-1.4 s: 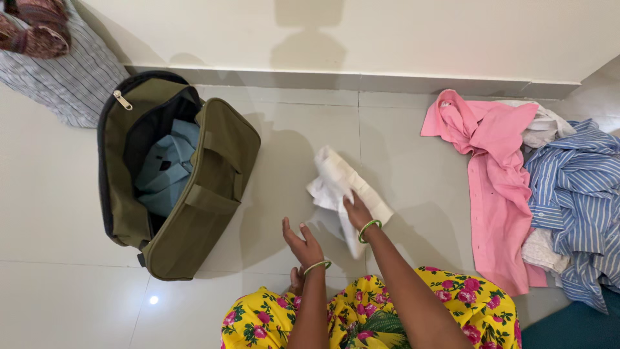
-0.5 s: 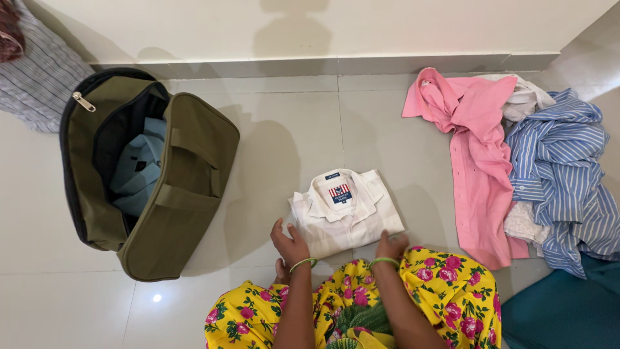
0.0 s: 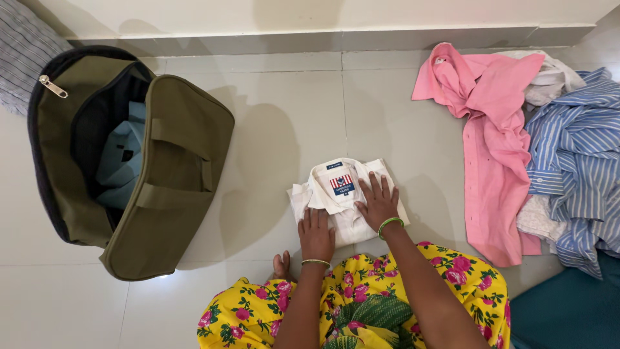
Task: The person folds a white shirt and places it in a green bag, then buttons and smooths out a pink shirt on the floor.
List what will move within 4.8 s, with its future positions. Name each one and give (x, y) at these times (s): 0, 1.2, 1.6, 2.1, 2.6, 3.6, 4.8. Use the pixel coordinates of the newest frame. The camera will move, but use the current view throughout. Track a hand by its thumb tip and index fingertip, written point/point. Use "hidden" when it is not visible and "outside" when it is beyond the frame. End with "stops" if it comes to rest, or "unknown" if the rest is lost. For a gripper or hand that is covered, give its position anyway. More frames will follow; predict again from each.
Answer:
white collared shirt: (347, 205) (341, 220) stops
left hand: (333, 230)/(325, 212) (305, 218)/(302, 204) (314, 220)/(311, 224) (335, 221)/(333, 207) (337, 211)/(337, 200) (353, 260)/(351, 232) (361, 241)/(347, 213)
right hand: (357, 203)/(362, 180) (371, 196)/(377, 184) (377, 214)/(389, 211) (370, 218)/(379, 209) (350, 218)/(348, 208) (346, 211)/(349, 204) (352, 216)/(373, 178)

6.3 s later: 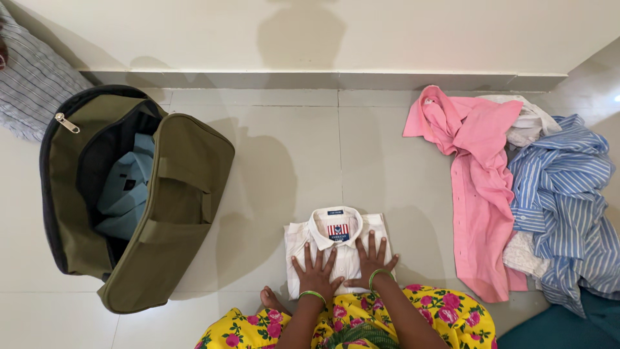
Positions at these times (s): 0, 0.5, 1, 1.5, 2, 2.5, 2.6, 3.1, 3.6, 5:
white collared shirt: (337, 251) (337, 254) (336, 258) (336, 264) (319, 248) (123, 163) (65, 158) (135, 199) (157, 198) (149, 190)
left hand: (343, 278)/(334, 248) (312, 261)/(305, 250) (300, 260)/(276, 256) (307, 256)/(289, 246) (292, 251)/(283, 241) (93, 209)/(58, 196) (34, 208)/outside (143, 223)/(123, 225) (148, 221)/(119, 229) (189, 230)/(150, 190)
right hand: (346, 287)/(359, 237) (353, 274)/(364, 238) (365, 253)/(395, 236) (360, 259)/(377, 244) (350, 235)/(361, 219) (225, 136)/(231, 100) (177, 110)/(181, 81) (152, 155)/(147, 149) (192, 160)/(189, 138) (168, 217)/(148, 166)

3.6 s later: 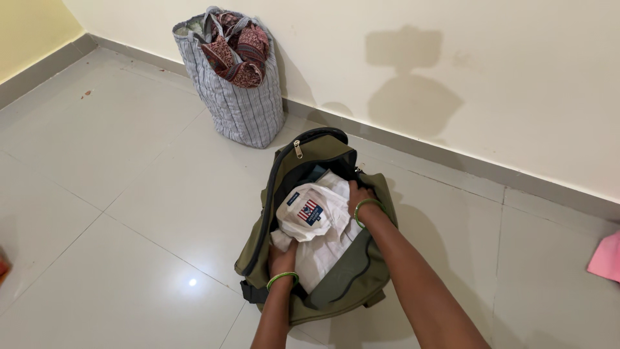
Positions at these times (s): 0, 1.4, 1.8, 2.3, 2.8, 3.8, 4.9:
pink button-up shirt: (607, 259) (607, 259) (607, 259) (607, 259) (607, 259) outside outside
left hand: (297, 240)/(268, 236) (332, 265)/(313, 216) (331, 270)/(313, 220) (320, 279)/(305, 233) (319, 278)/(301, 233) (314, 286)/(307, 272) (439, 314)/(436, 301)
right hand: (349, 203)/(352, 183) (321, 246)/(318, 196) (323, 249)/(320, 199) (315, 254)/(338, 210) (314, 257)/(330, 216) outside outside

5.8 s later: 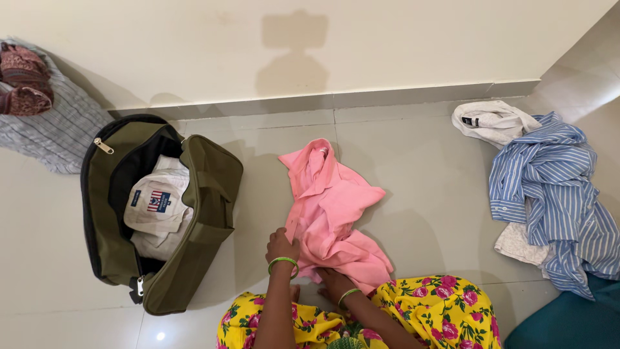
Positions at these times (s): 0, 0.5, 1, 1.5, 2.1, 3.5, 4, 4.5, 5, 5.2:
pink button-up shirt: (329, 215) (332, 206) (342, 214) (373, 220) (357, 201) (358, 187) (330, 222) (325, 215) (322, 209) (317, 205)
left hand: (296, 241)/(284, 230) (297, 244)/(284, 232) (289, 232)/(274, 228) (295, 237)/(280, 229) (369, 288)/(346, 261) (261, 159)/(253, 159) (321, 310)/(321, 295) (316, 263)/(312, 250) (352, 278)/(354, 246) (351, 266)/(361, 235)
right hand: (321, 293)/(317, 268) (328, 269)/(320, 256) (368, 189)/(361, 189) (512, 217)/(512, 213) (380, 251)/(376, 235) (514, 145)/(518, 122) (437, 213)/(447, 195) (369, 280)/(362, 259) (367, 257)/(364, 253) (353, 265)/(345, 252)

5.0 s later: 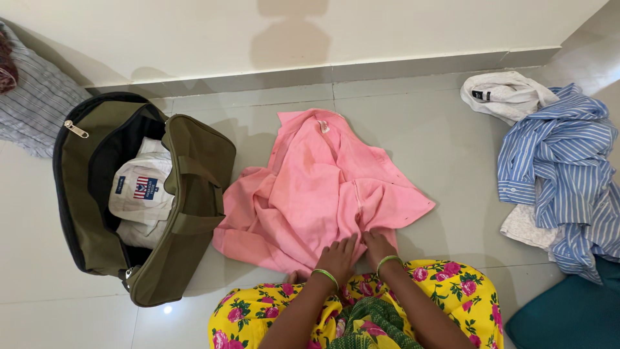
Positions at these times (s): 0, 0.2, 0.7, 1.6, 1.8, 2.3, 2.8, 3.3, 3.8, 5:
pink button-up shirt: (318, 199) (313, 196) (306, 187) (301, 178) (331, 188) (340, 193) (341, 196) (356, 192) (359, 193) (336, 192)
left hand: (351, 268)/(353, 235) (350, 256)/(361, 223) (310, 209)/(304, 202) (255, 199)/(258, 191) (374, 252)/(373, 227) (268, 188)/(259, 180) (270, 209)/(236, 199) (343, 219)/(340, 216) (312, 203)/(304, 189) (282, 210)/(270, 216)
right hand: (367, 244)/(364, 240) (352, 254)/(344, 241) (374, 231)/(375, 223) (381, 172)/(389, 149) (439, 150)/(455, 129) (401, 217)/(406, 197) (400, 224)/(405, 205) (399, 226)/(404, 206) (396, 226)/(402, 206) (399, 227)/(411, 209)

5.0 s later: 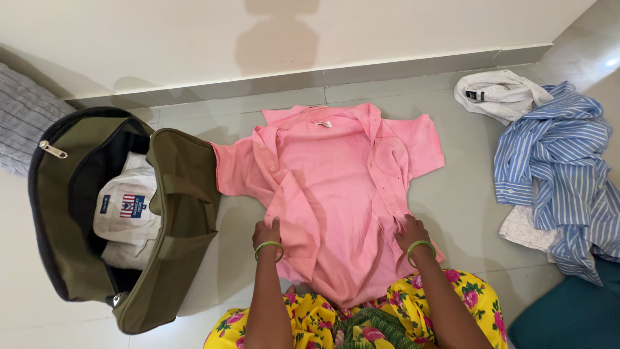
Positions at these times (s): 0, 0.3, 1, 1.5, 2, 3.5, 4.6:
pink button-up shirt: (331, 199) (332, 199) (337, 211) (336, 201) (336, 202) (337, 196) (334, 191)
left hand: (276, 219)/(265, 225) (258, 228)/(252, 232) (247, 237)/(246, 234) (321, 271)/(317, 266) (334, 275)/(330, 277) (325, 253)/(326, 250) (350, 246)/(348, 240)
right hand: (396, 233)/(407, 215) (394, 245)/(407, 236) (429, 224)/(437, 216) (372, 268)/(377, 265) (366, 288)/(371, 285) (369, 252)/(368, 248) (356, 247)/(360, 237)

